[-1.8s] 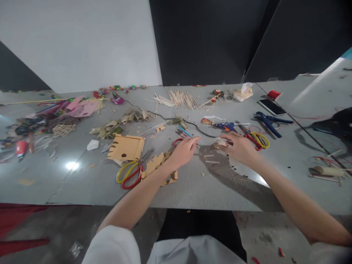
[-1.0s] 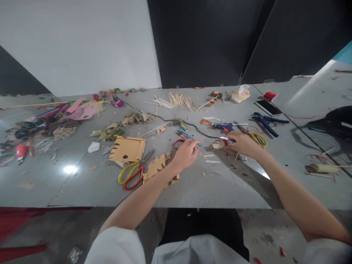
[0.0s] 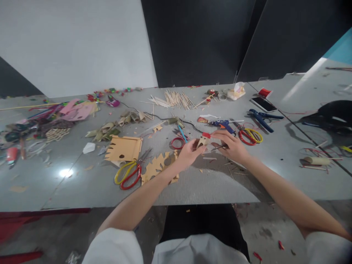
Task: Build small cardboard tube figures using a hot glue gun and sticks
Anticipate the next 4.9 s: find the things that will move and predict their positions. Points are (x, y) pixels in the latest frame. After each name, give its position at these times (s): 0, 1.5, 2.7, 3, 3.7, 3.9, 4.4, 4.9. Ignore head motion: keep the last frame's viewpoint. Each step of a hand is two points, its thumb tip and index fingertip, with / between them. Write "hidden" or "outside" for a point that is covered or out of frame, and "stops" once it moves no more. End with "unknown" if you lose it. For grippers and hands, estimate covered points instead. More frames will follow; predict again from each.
small tube figure with red hat: (203, 141) (189, 132) (192, 133) (192, 133) (198, 138) (200, 140) (202, 142) (200, 139)
left hand: (206, 146)/(204, 144) (192, 135)/(190, 134) (195, 137)/(193, 134) (195, 137)/(191, 134) (201, 143)/(194, 134) (204, 144)/(199, 144) (204, 144)/(198, 145) (202, 142)/(194, 143)
right hand: (217, 144)/(210, 137) (200, 152)/(198, 151) (202, 152)/(202, 154) (201, 151)/(202, 153) (205, 145)/(208, 141) (205, 145)/(208, 143) (208, 147)/(206, 148) (207, 147)/(202, 144)

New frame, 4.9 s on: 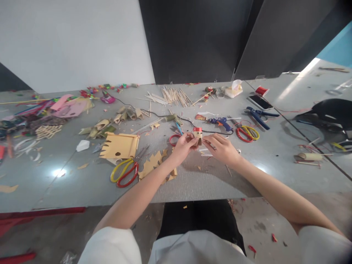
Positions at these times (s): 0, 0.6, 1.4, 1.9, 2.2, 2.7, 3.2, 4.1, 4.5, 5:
left hand: (200, 138)/(192, 139) (198, 139)/(192, 139) (197, 138)/(192, 140) (197, 137)/(190, 137) (201, 139)/(190, 134) (200, 138)/(191, 136) (201, 140)/(202, 140) (203, 141)/(202, 142) (199, 138)/(198, 139) (197, 136)/(196, 136)
right hand: (205, 144)/(200, 141) (204, 147)/(197, 136) (205, 147)/(195, 137) (215, 133)/(210, 129) (202, 138)/(202, 137) (205, 137)/(206, 140) (204, 136)/(206, 140) (203, 137)/(205, 141) (216, 125)/(219, 120) (226, 123)/(229, 120)

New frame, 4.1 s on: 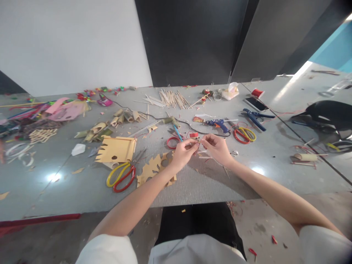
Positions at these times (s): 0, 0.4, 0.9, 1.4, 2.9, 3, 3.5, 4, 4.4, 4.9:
small tube figure with red hat: (194, 140) (190, 138) (188, 137) (182, 134) (183, 134) (183, 135) (183, 135) (182, 135) (185, 135) (196, 141)
blue hot glue gun: (218, 125) (217, 123) (220, 119) (220, 120) (210, 128) (210, 128) (211, 128) (211, 127) (217, 122) (214, 127)
short thin wooden stick: (197, 141) (195, 139) (193, 136) (188, 134) (189, 136) (189, 136) (189, 135) (189, 135) (192, 135) (200, 140)
left hand: (200, 144)/(199, 144) (197, 141)/(195, 142) (194, 139)/(193, 138) (189, 135)/(189, 138) (190, 136)/(189, 139) (190, 136)/(190, 139) (190, 136)/(190, 139) (190, 136)/(190, 139) (192, 137)/(192, 138) (199, 142)/(199, 143)
right hand: (201, 140)/(203, 144) (214, 127)/(217, 123) (223, 125)/(226, 122) (216, 129)/(225, 130) (211, 136)/(218, 138) (211, 136)/(218, 138) (212, 135)/(218, 138) (212, 135)/(217, 137) (216, 129)/(221, 131) (214, 133)/(211, 128)

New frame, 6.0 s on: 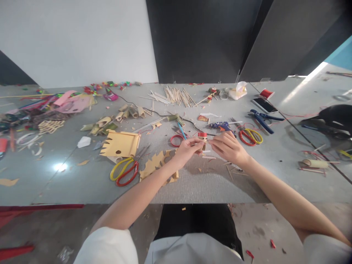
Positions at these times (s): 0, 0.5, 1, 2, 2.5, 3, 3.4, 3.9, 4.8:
left hand: (205, 144)/(205, 143) (205, 147)/(193, 143) (205, 145)/(197, 145) (203, 142)/(194, 142) stops
right hand: (213, 145)/(207, 144) (211, 143)/(209, 144) (210, 143)/(207, 146) (210, 147)/(202, 143) stops

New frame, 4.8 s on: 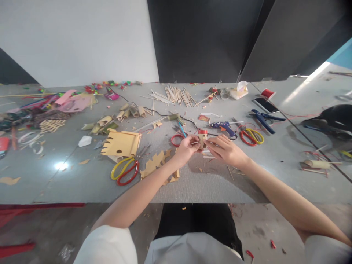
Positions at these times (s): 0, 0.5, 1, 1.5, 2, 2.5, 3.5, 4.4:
small tube figure with red hat: (202, 138) (202, 138) (202, 138) (203, 138) (203, 139) (197, 135) (191, 135) (190, 136)
left hand: (204, 144)/(198, 142) (205, 144)/(198, 142) (205, 144)/(197, 141) (204, 141)/(197, 142) (204, 140)/(197, 142) (199, 136)/(191, 137) (201, 138)/(195, 137) (200, 138)/(195, 137)
right hand: (211, 149)/(201, 142) (211, 149)/(201, 142) (211, 149)/(201, 143) (211, 148)/(201, 141) (211, 149)/(201, 141) (207, 155)/(207, 155) (204, 154)/(204, 153) (204, 154)/(206, 156)

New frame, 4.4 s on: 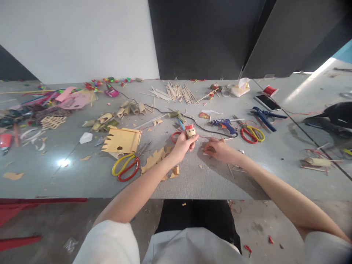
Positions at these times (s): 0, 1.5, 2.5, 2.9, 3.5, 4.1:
blue hot glue gun: (224, 124) (224, 124) (224, 124) (224, 123) (226, 115) (219, 122)
left hand: (201, 135)/(196, 134) (207, 141)/(203, 144) (205, 142)/(201, 145) (203, 140)/(200, 143) (197, 135)/(194, 138) (196, 136)/(193, 139)
right hand: (204, 151)/(206, 154) (206, 142)/(209, 139) (206, 143)/(207, 137) (225, 126)/(231, 127) (224, 125)/(229, 120) (220, 132)/(222, 123)

